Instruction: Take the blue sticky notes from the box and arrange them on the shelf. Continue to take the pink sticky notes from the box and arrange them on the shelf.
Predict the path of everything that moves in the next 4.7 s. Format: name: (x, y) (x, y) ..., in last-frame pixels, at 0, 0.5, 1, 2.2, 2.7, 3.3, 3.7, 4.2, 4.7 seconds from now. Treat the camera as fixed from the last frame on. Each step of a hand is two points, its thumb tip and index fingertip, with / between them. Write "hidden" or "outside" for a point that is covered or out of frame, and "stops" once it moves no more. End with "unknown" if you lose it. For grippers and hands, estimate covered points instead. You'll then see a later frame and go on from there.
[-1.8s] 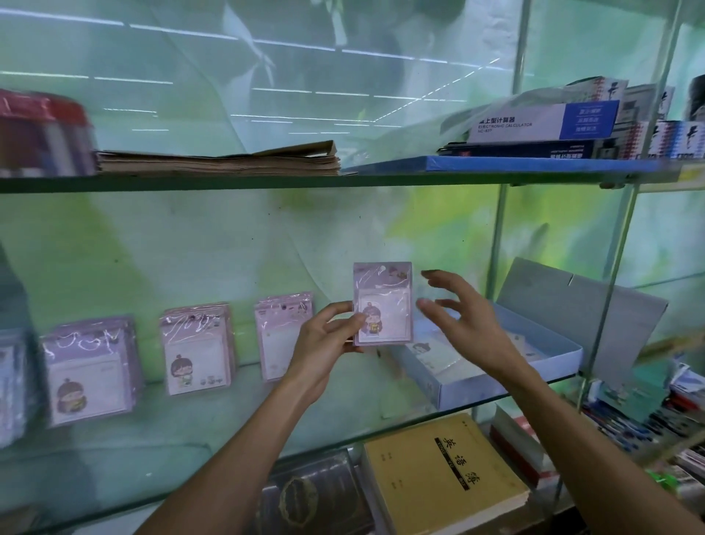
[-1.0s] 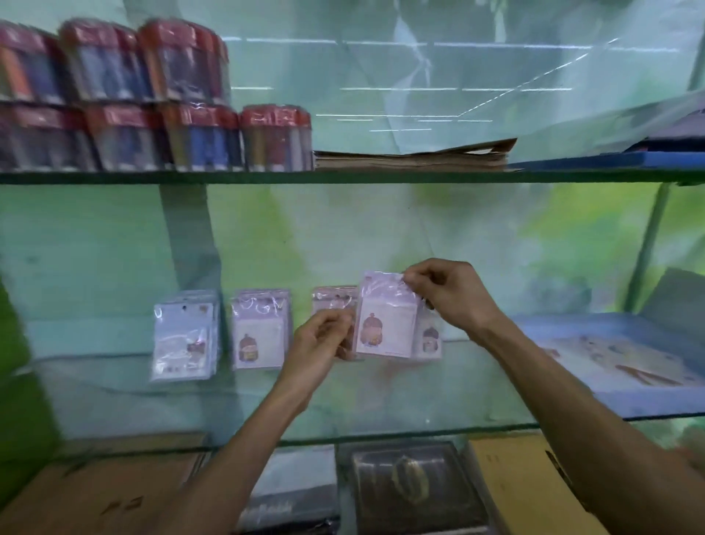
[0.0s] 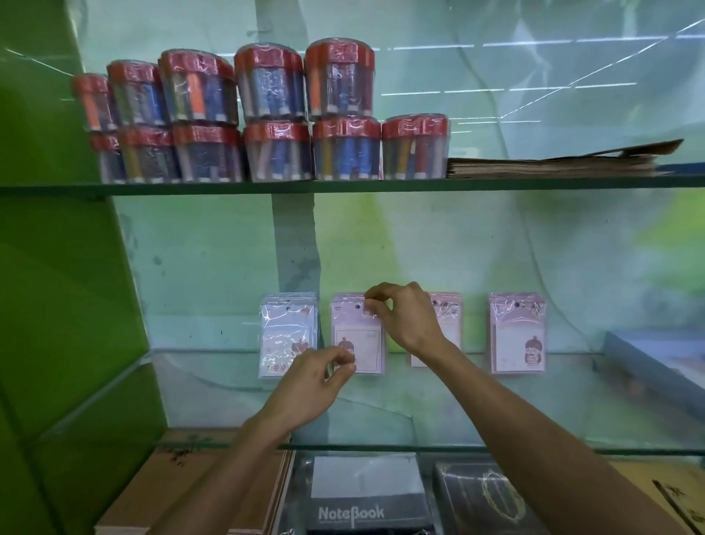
pink sticky note pack: hidden outside hidden outside (647, 311) (535, 325) (487, 335) (399, 346) (412, 353)
left hand: (353, 362)/(355, 359) (425, 332)/(433, 340) (550, 333)/(563, 342) (639, 323)/(636, 318) (592, 316)/(590, 311) (490, 299)/(499, 297) (446, 298)/(452, 298) (368, 308)/(374, 307) (386, 312)/(393, 315)
right hand: (369, 300)/(364, 301) (498, 307)/(490, 315) (680, 337)/(675, 339) outside (685, 284)/(664, 293) (561, 337)/(560, 341) (516, 346)/(517, 350) (433, 361)/(433, 365) (432, 312)/(428, 314)

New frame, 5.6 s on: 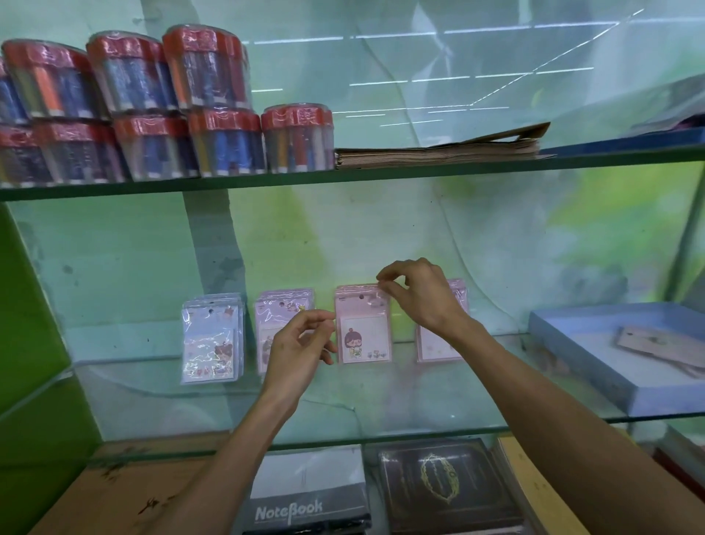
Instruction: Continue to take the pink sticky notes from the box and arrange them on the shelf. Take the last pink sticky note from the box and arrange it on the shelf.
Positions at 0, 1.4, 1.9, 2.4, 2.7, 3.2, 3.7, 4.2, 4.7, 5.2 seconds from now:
pink sticky note pack: (662, 345) (665, 316) (583, 300) (467, 303) (435, 299) (377, 318) (363, 328) (355, 323) stops
pink sticky note pack with girl at right: (689, 365) (689, 365) (689, 365) (689, 365) (689, 365) (689, 365) (689, 365) (689, 365) (685, 352) (681, 340)
left hand: (329, 323)/(334, 319) (574, 313)/(581, 313) (551, 288)/(551, 293) (442, 283)/(446, 287) (410, 281)/(412, 286) (351, 297)/(349, 291) (353, 341)/(353, 338) (413, 311)/(421, 309) (562, 303)/(573, 305) (600, 300)/(611, 302)
right hand: (384, 281)/(379, 280) (693, 309)/(698, 328) (621, 290)/(598, 296) (528, 293)/(512, 302) (495, 268)/(482, 269) (392, 274)/(386, 278) (374, 290)/(368, 293) (480, 294)/(475, 294) (648, 342)/(655, 332) (677, 339)/outside

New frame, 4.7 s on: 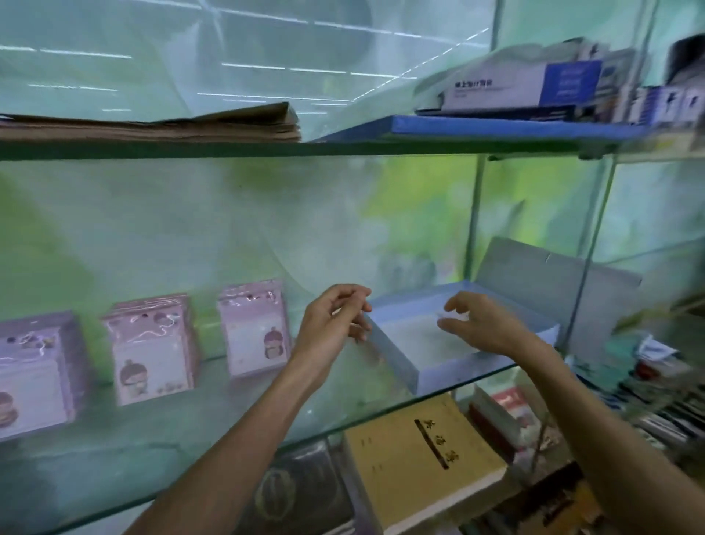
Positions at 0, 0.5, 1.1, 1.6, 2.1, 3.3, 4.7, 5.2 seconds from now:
pink sticky note pack with girl at right: (471, 320) (463, 316) (396, 284) (278, 326) (215, 339) (255, 334) (259, 330) (259, 330)
left hand: (360, 296)/(370, 297) (394, 289)/(404, 290) (352, 288)/(351, 287) (243, 303)/(253, 312) (176, 312)/(178, 335) (170, 336)/(182, 331) (179, 346)/(169, 307) (131, 367)/(114, 346)
right hand: (439, 322)/(447, 311) (462, 315)/(485, 323) (434, 276)/(415, 280) (328, 305)/(319, 314) (240, 353)/(243, 349) (269, 347)/(292, 330) (273, 303)/(286, 270) (178, 370)/(194, 349)

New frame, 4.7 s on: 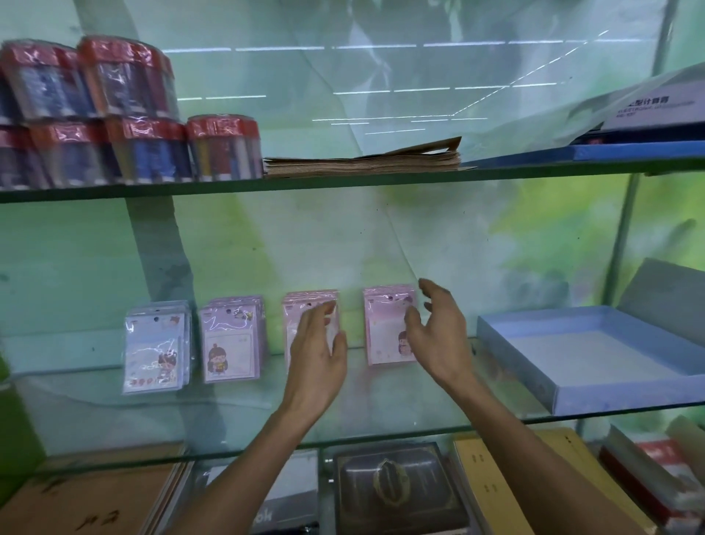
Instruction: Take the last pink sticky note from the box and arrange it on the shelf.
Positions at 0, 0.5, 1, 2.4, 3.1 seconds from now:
left hand: (338, 331)/(332, 299) (297, 343)/(283, 326) (299, 339)/(297, 332) (217, 347)/(215, 335) (135, 371)/(140, 338)
right hand: (412, 305)/(422, 277) (330, 351)/(339, 337) (333, 353)/(341, 334) (259, 361)/(268, 322) (166, 378)/(194, 344)

